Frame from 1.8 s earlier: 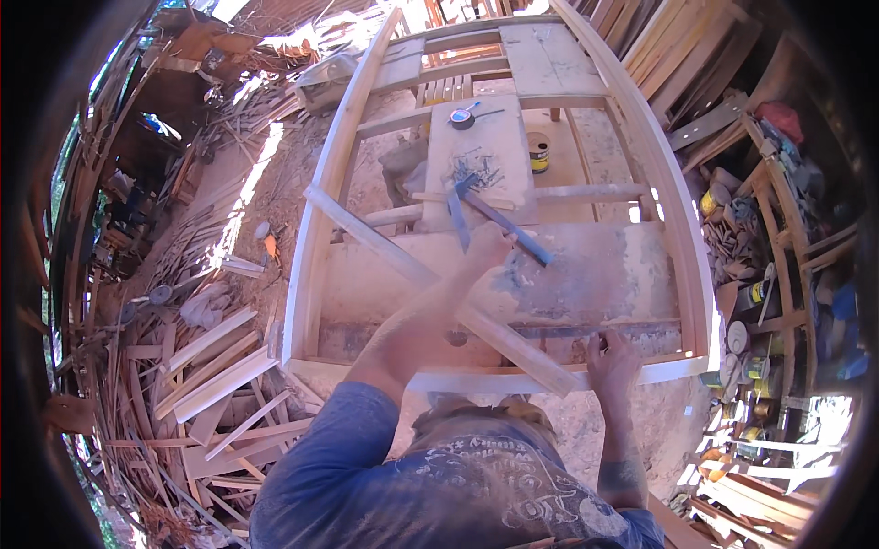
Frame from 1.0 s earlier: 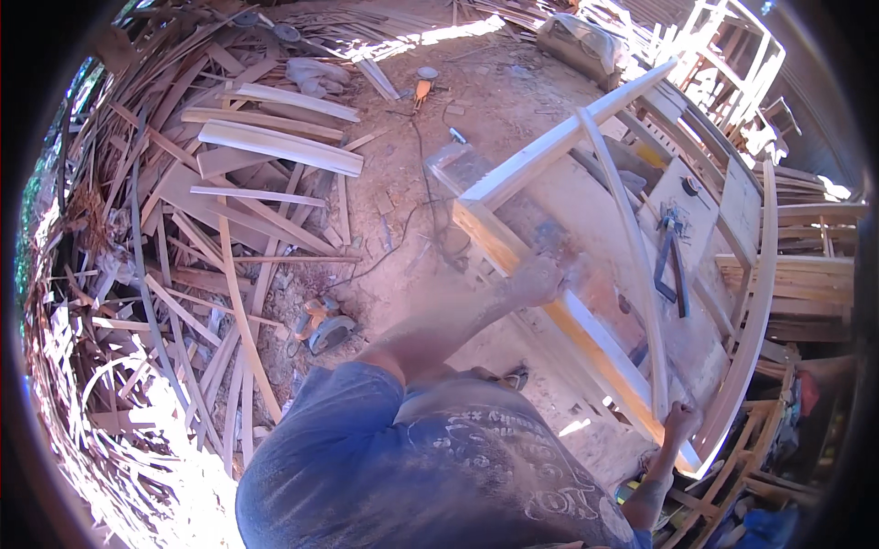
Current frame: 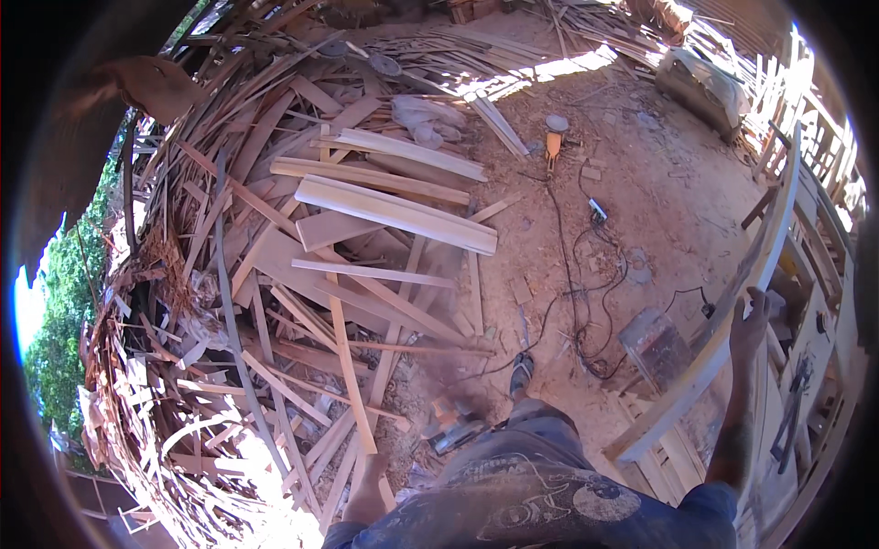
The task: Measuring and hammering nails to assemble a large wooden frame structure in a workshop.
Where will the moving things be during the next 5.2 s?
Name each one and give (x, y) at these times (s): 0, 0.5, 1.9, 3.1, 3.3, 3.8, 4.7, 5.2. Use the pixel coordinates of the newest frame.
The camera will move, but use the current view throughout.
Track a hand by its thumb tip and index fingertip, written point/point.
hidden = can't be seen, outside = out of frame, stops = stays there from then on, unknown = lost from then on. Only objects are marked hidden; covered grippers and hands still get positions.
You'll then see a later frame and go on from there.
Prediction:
long pale wooden slat: (501, 125) (501, 125) (501, 125) (497, 125) (494, 121) (509, 65) (705, 56) (820, 184)
long thin wooden slat: (494, 129) (494, 129) (494, 129) (493, 126) (493, 125) (507, 65) (696, 47) (754, 82)
left hand: (388, 453)/(388, 454) (461, 329)/(461, 330) (506, 149)/(500, 149) (488, 141)/(485, 140) (489, 141)/(486, 140) (501, 154)/(501, 150) (689, 82)/(694, 84) (723, 86)/(725, 87)
right hand: (745, 296)/(752, 285) (569, 214)/(570, 204) (544, 136)/(548, 139) (522, 159)/(526, 157) (514, 155)/(520, 152) (526, 86)/(530, 94) (681, 86)/(694, 104) (771, 172)/(774, 185)

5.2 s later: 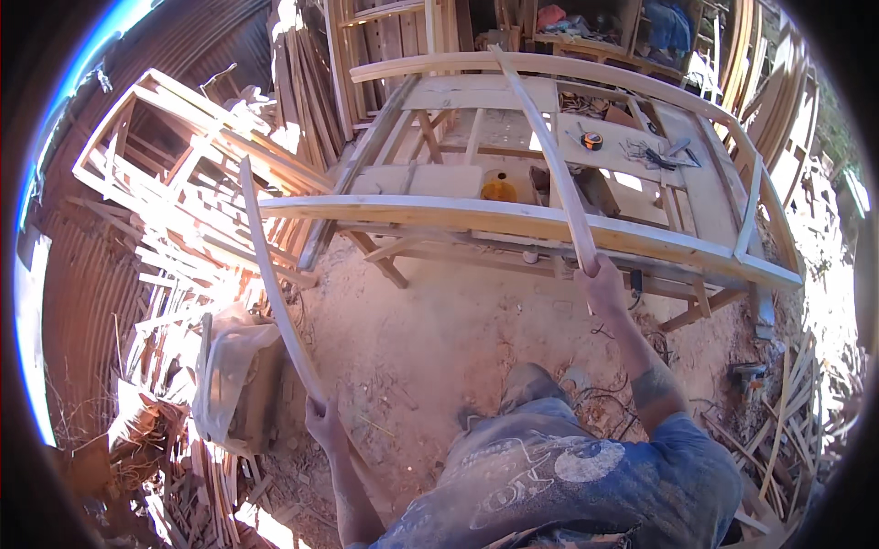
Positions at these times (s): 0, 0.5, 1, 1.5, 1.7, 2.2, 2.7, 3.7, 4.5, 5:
claw hammer with wooden handle: (670, 163) (670, 163) (670, 163) (670, 163) (670, 163) (670, 163) (670, 163) (670, 163) (670, 127) (702, 133)
long pale wooden slat: (552, 154) (553, 107) (542, 103) (547, 116) (555, 125) (544, 139) stops
long thin wooden slat: (284, 316) (321, 169) (350, 115) (350, 123) (355, 119) (364, 107) stops
small bunch of nails: hidden hidden hidden hidden hidden (636, 156) (636, 156) (623, 140) (510, 167) (519, 147)
left hand: (331, 393)/(320, 385) (325, 241)/(314, 238) (347, 146)/(338, 144) (343, 154)/(335, 148) (345, 150)/(332, 145) (437, 146)/(436, 137) (559, 134)/(562, 132) (604, 144)/(612, 148) (516, 165)/(517, 163) (523, 142)/(525, 142)
right hand: (578, 268)/(589, 260) (565, 184)/(578, 185) (562, 200)/(574, 194) (559, 203)/(576, 201) (561, 199)/(579, 201) (640, 157)/(640, 157) (638, 159)/(638, 160) (623, 141)/(623, 144) (669, 129)/(666, 127) (696, 123)/(704, 128)

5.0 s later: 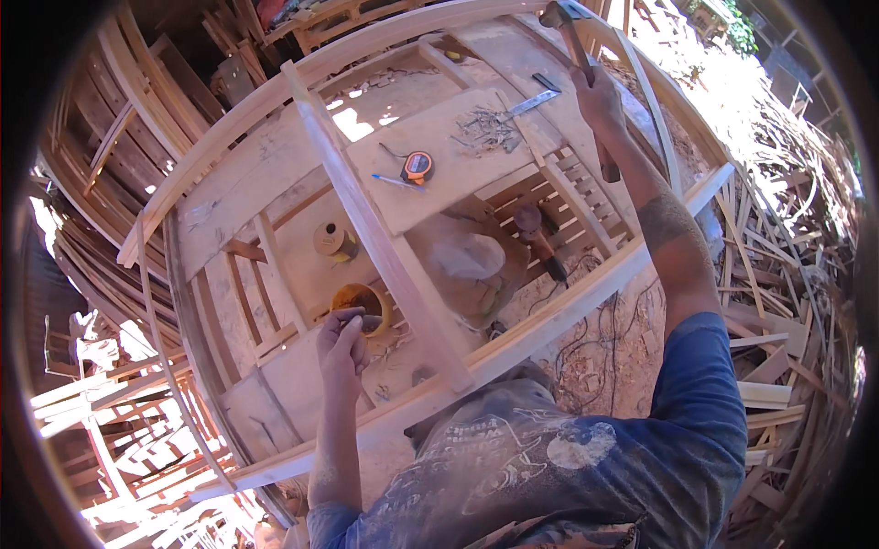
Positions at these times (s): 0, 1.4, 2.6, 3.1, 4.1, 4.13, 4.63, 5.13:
claw hammer with wooden handle: (586, 80) (547, 509) (529, 473) (528, 459) (513, 436) (508, 440) (511, 444) (538, 453)
long pale wooden slat: (371, 233) (387, 233) (380, 243) (382, 240) (402, 210) (404, 210) (409, 204) (402, 206)
small bunch of nails: (354, 323) hidden (485, 365) (489, 364) hidden hidden hidden hidden
left hand: (355, 315)/(355, 307) (470, 295)/(468, 288) (485, 364)/(493, 360) (488, 359)/(495, 359) (490, 286)/(472, 279) stops
right hand: (572, 68)/(584, 68) (543, 503)/(543, 505) (484, 508)/(492, 510) (488, 493)/(500, 495) (502, 467)/(513, 470) (502, 470)/(513, 473) (511, 478)/(524, 480) (517, 483)/(531, 476)

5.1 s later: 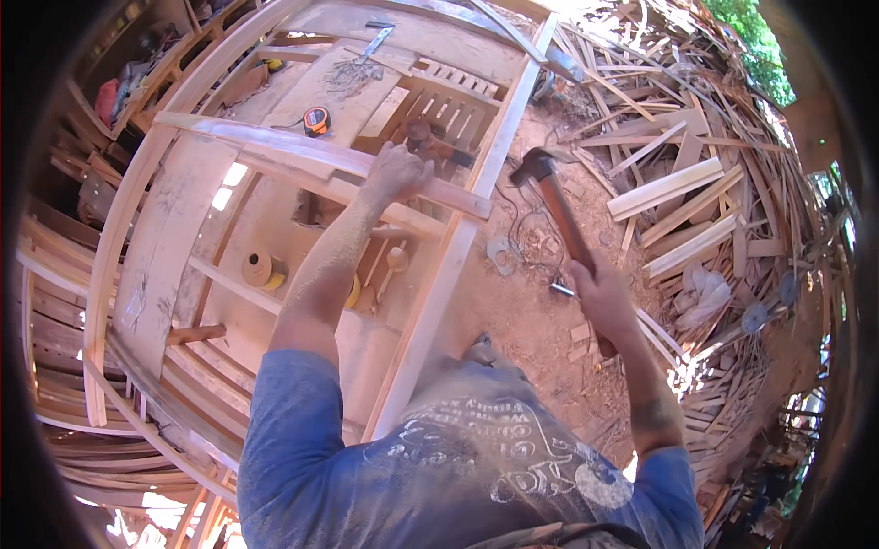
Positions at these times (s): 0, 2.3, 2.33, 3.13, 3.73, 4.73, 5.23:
claw hammer with wooden handle: (567, 233) (344, 516) (329, 521) outside outside outside outside
long pale wooden slat: (320, 152) (350, 42) stops
long thin wooden slat: (158, 439) (158, 439) (158, 439) (158, 439) (158, 439) (158, 439) (166, 408)
left hand: (429, 165)/(416, 174) outside outside (254, 528)/(251, 526) (91, 397)/(95, 389) (80, 297)/(86, 295) (129, 331)/(131, 322)
right hand: (575, 262)/(579, 256) (343, 517)/(350, 513) (334, 524)/(341, 520) (415, 545)/(410, 539) outside outside/(391, 543) outside

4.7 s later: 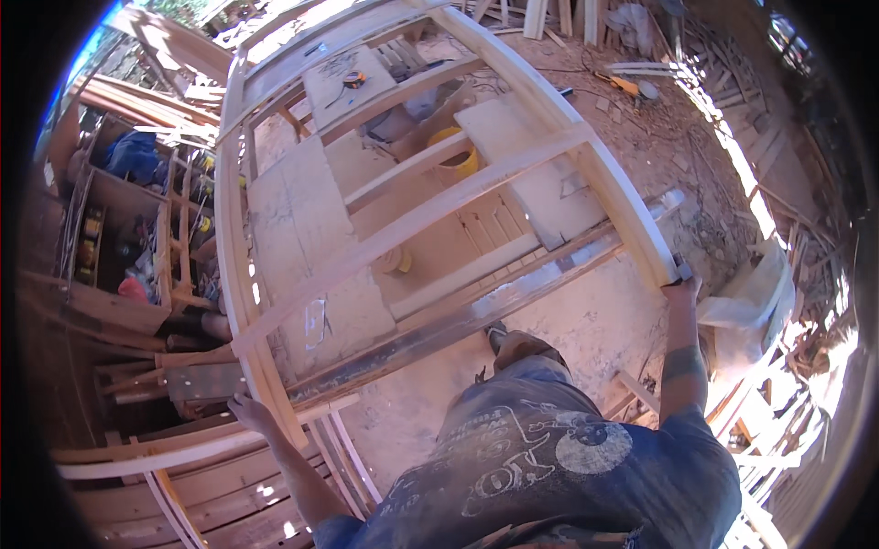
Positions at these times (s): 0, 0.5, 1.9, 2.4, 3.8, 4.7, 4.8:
claw hammer with wooden handle: (681, 274) (661, 406) (663, 371) (656, 377) (722, 278) (696, 226) (694, 229)
long thin wooden slat: (412, 222) (430, 243) (444, 287) (442, 285) (460, 275) (449, 275) (449, 276)
left hand: (236, 387)/(243, 386) (329, 283)/(326, 282) (336, 331)/(334, 329) (262, 422)/(271, 421) (625, 196)/(623, 190) stops
right hand: (685, 254)/(677, 248) (671, 395)/(668, 391) (666, 357)/(663, 362) (662, 361)/(659, 365) (716, 308)/(716, 307) (706, 244)/(710, 239) (703, 247)/(708, 245)

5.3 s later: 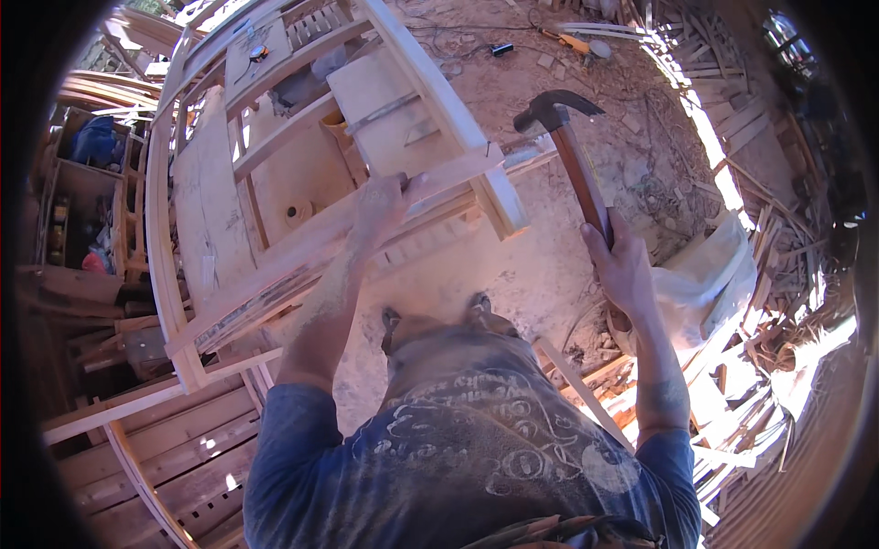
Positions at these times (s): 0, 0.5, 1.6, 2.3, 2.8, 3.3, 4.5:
claw hammer with wooden handle: (584, 192) (703, 78) (673, 141) (533, 190) (543, 169) (369, 140) (207, 180)
left hand: (423, 172)/(405, 187) (423, 173)/(406, 188) (425, 172)/(406, 186) (406, 202)/(398, 191) (319, 482)/(323, 483) (326, 445)/(327, 440) (177, 377)/(184, 375)
right hand: (588, 221)/(597, 230) (663, 122)/(671, 137) (616, 167)/(623, 166) (537, 214)/(553, 211) (548, 182)/(561, 184) (365, 144)/(374, 151) (205, 189)/(216, 182)

